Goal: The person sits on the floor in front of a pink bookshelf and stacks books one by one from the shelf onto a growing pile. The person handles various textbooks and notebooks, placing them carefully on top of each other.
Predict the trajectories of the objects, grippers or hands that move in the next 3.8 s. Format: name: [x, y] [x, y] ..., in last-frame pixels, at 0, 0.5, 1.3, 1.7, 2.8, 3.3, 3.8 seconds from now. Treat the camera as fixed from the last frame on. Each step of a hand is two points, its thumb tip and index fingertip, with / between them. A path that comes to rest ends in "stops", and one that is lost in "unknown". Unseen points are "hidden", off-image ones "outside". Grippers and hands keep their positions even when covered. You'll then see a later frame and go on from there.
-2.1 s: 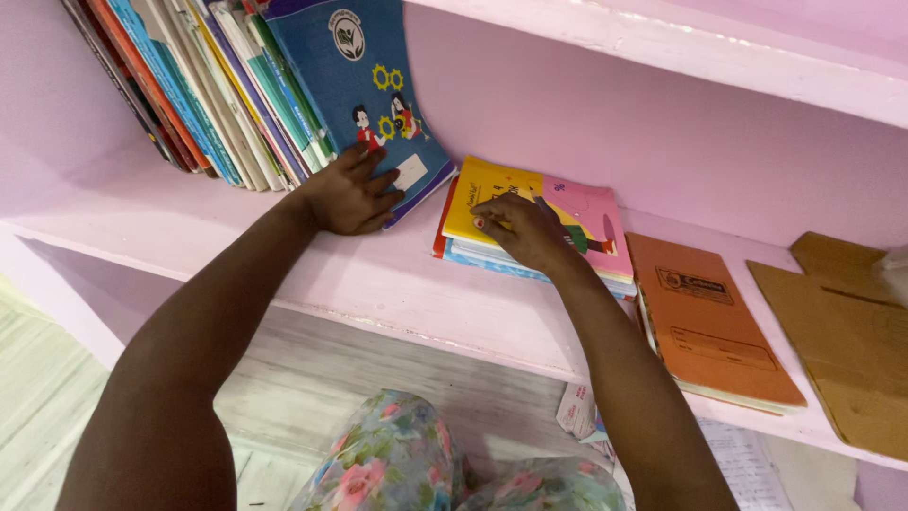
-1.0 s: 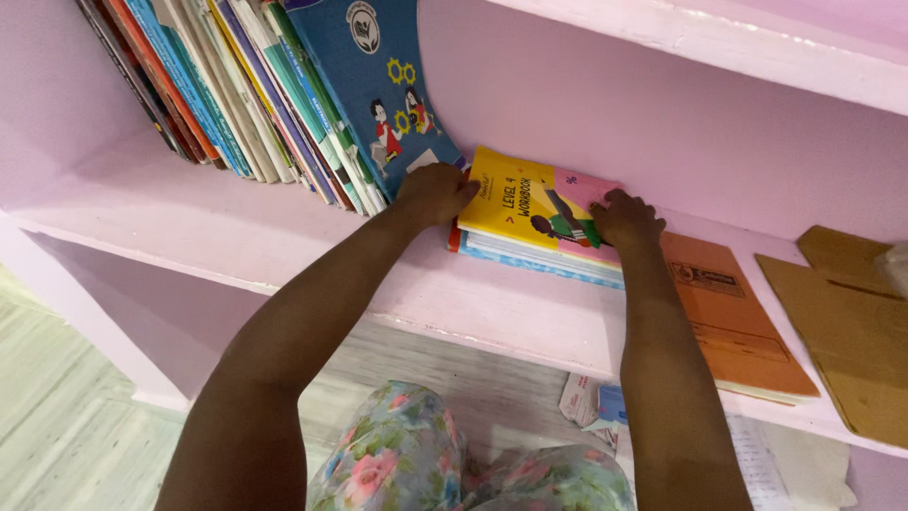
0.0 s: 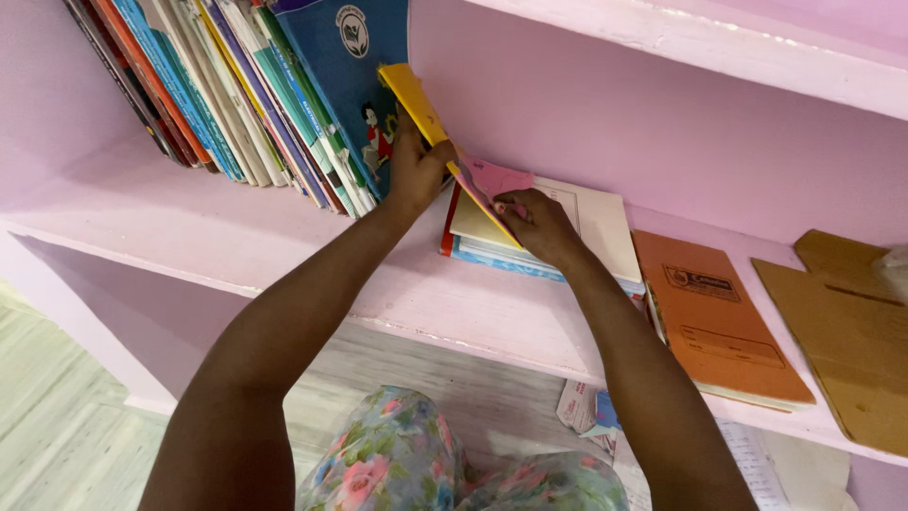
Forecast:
yellow and pink Level 4 workbook: [454, 159] [419, 98] [374, 106] stops
white Vedantu booklet: [567, 224] [567, 224] [567, 224] [567, 224] [552, 215] [551, 212] [541, 201]
left hand: [446, 149]/[423, 90] [389, 93]/[352, 47] [442, 152]/[451, 120] [445, 195]/[442, 172] [471, 197]/[427, 209] [470, 238]/[445, 217] [476, 176]/[454, 164]
right hand: [501, 212]/[500, 202] [480, 234]/[475, 213] [495, 229]/[494, 210] [495, 230]/[494, 210] [561, 208]/[585, 191] [583, 198]/[611, 190] [565, 200]/[585, 183]

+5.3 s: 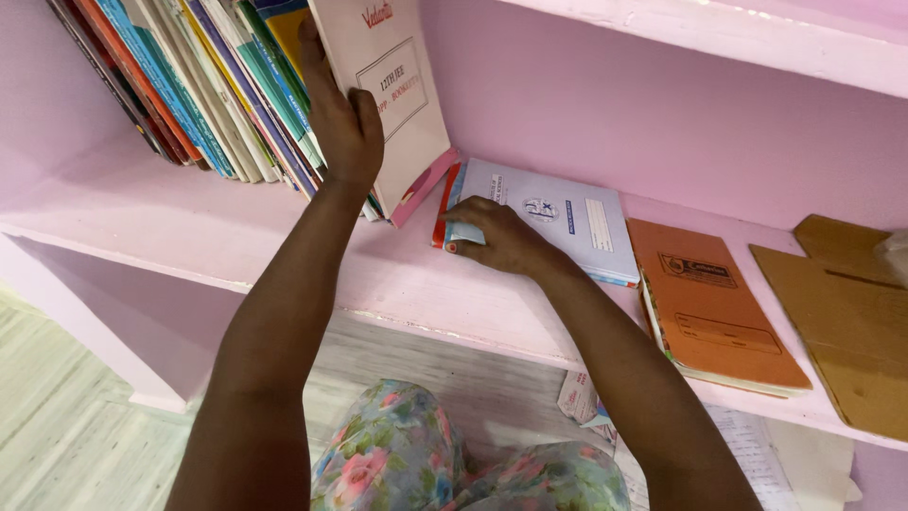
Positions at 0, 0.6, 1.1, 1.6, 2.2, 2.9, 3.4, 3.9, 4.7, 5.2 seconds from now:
white Vedantu booklet: [392, 94] [387, 102] [365, 94] [370, 96] [370, 96] [370, 96] [370, 96] hidden hidden hidden
pale lavender record book: [546, 220] [546, 220] [546, 220] [550, 228] [549, 213] [533, 174] [456, 136] [397, 119] [386, 108] [391, 114]
light blue cartoon book with red edging: [528, 253] [528, 253] [528, 253] [524, 264] [523, 250] [510, 206] [426, 159] [369, 140] [337, 71] [324, 58]
left hand: [352, 96]/[303, 31] [348, 112]/[354, 32] [441, 189]/[430, 183] [450, 199]/[429, 204] [461, 214]/[460, 179] [460, 162]/[461, 102] [379, 100]/[353, 43] [321, 67]/[293, 18] [344, 92]/[280, 38] [354, 93]/[299, 25]
right hand: [453, 254]/[440, 220] [453, 253]/[443, 226] [494, 212]/[498, 183] [573, 204]/[593, 190] [579, 198]/[590, 190] [559, 183]/[574, 170] [487, 215]/[494, 167] [441, 258]/[437, 183] [422, 233]/[425, 196] [437, 236]/[432, 197]

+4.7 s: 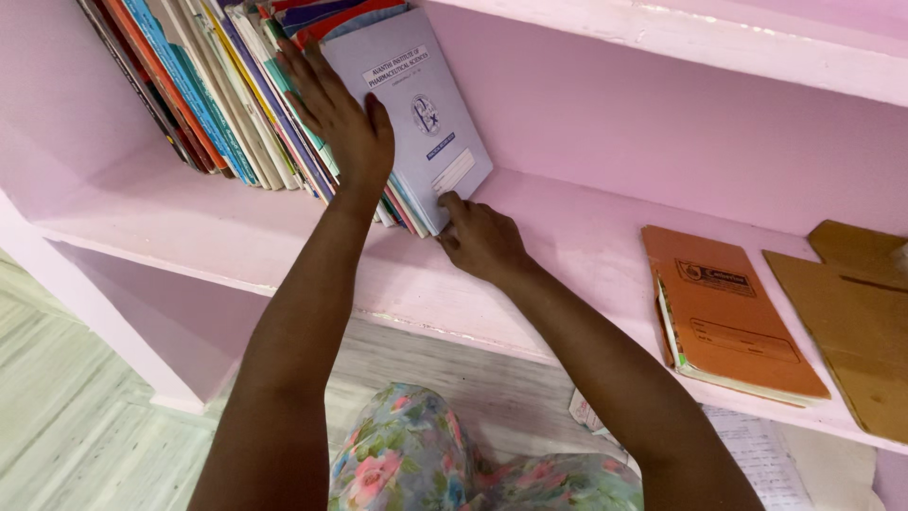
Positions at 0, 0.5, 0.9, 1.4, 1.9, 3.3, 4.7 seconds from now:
pale lavender record book: [417, 119] [421, 125] [414, 135] [439, 137] [352, 117] stops
light blue cartoon book with red edging: [372, 85] [350, 64] stops
orange notebooks: [728, 309] [728, 309] [728, 309] [728, 309] [738, 315] [505, 163] [433, 134]
left hand: [364, 103]/[306, 52] [375, 104]/[326, 40] [446, 171]/[443, 134] [445, 167]/[445, 136] [473, 184]/[472, 175] [448, 141]/[455, 152] [455, 149]/[450, 116]
right hand: [438, 239]/[442, 203] [452, 242]/[448, 204] [456, 254]/[442, 212] [601, 209]/[627, 196] [634, 203]/[652, 224] [574, 178]/[579, 193] [451, 239]/[466, 190]

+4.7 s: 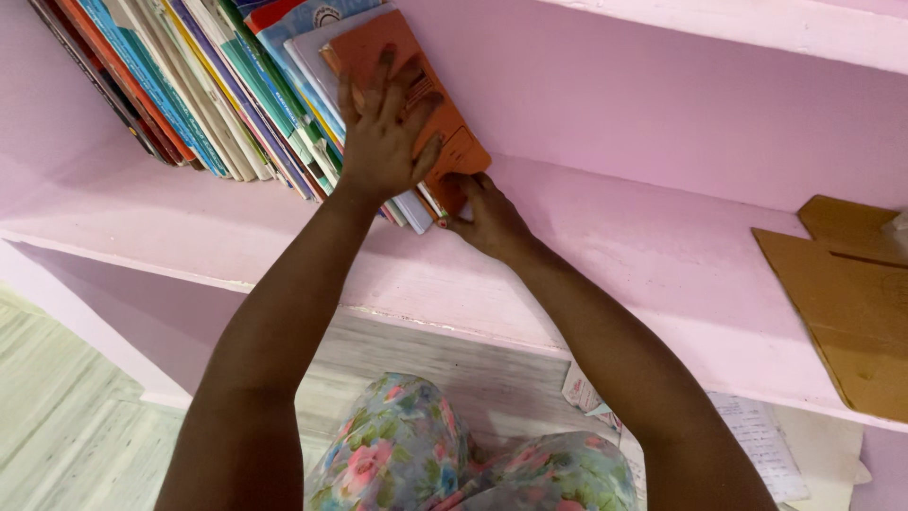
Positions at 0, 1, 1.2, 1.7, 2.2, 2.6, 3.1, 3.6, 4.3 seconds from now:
orange notebooks: [411, 114] [410, 114] [406, 113] [409, 113] [413, 114] [417, 116] [421, 115] [435, 119] [511, 121]
left hand: [439, 130]/[432, 96] [437, 136]/[423, 142] [435, 137]/[419, 141] [337, 67]/[267, 14] [309, 64]/[237, 28] [350, 68]/[295, 12] [379, 75]/[324, 26] [419, 102]/[369, 32] [452, 123]/[407, 50]
right hand: [439, 224]/[453, 174] [417, 235]/[439, 182] [414, 238]/[440, 176] [419, 233]/[446, 162] [427, 234]/[445, 168] [473, 195]/[494, 149] [491, 191]/[512, 155] [494, 192]/[516, 153] [539, 138]/[536, 129]

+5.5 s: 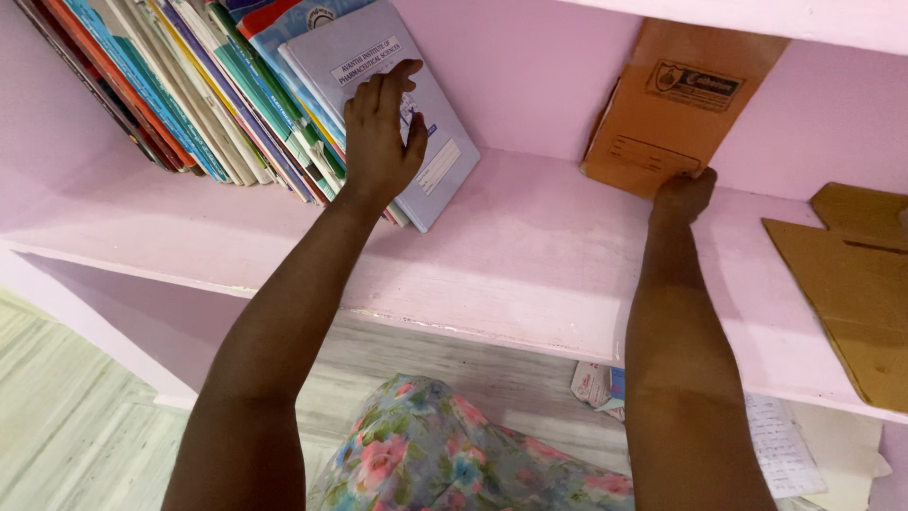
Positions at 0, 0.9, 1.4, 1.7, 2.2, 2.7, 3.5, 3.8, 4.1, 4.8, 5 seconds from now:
pale lavender record book: [394, 114] [394, 114] [394, 114] [394, 114] [394, 114] [398, 123] [435, 116] [513, 204] [545, 261] [541, 269] [540, 278]
orange notebooks: [681, 108] [687, 101] [708, 104] [696, 122] [684, 116] [568, 232] [598, 175] [619, 117] [585, 191] [588, 212] [560, 220]
left hand: [415, 119]/[414, 62] [325, 80]/[254, 28] [321, 72]/[274, 31] [321, 79]/[270, 29] [312, 72]/[255, 28] [312, 68]/[267, 27] [396, 102]/[372, 58] [448, 151]/[434, 117] [488, 204]/[478, 156] [483, 208]/[491, 188] [472, 205]/[491, 173]
right hand: [683, 172]/[689, 167] [711, 157]/[719, 152] [695, 160]/[715, 164] [706, 138]/[712, 154] [724, 120]/[714, 150] [618, 193]/[642, 213] [663, 120]/[657, 147] [689, 101]/[660, 119] [617, 181]/[635, 199] [614, 191]/[630, 213] [598, 211]/[617, 233]

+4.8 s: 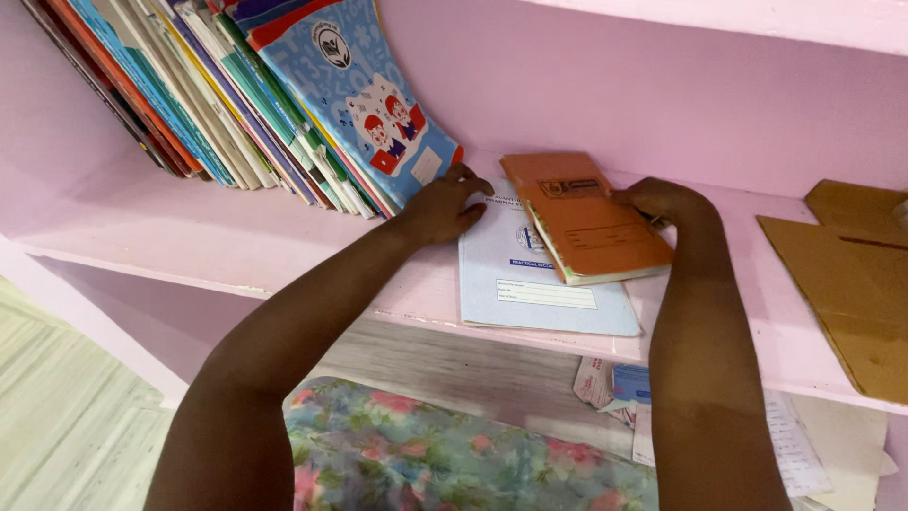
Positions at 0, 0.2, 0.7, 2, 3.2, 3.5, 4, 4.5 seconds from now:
pale lavender record book: [539, 261] [538, 269] [518, 245] [463, 118] [523, 237] [523, 237] [523, 237] [541, 250]
orange notebooks: [585, 213] [558, 221] [543, 208] [544, 124] [580, 223] [579, 226] [742, 258] [736, 254]
left hand: [482, 211]/[489, 191] [471, 209]/[488, 177] [480, 189]/[456, 123] [481, 163]/[433, 94] [469, 186]/[476, 170] [433, 156]/[439, 136] [438, 170]/[444, 154] [322, 104]/[268, 43]
right hand: [609, 190]/[626, 211] [594, 210]/[614, 231] [567, 188]/[583, 194] [565, 128]/[577, 101] [572, 172]/[600, 138] [509, 221]/[509, 192] [609, 189]/[616, 169] [554, 207]/[577, 198]

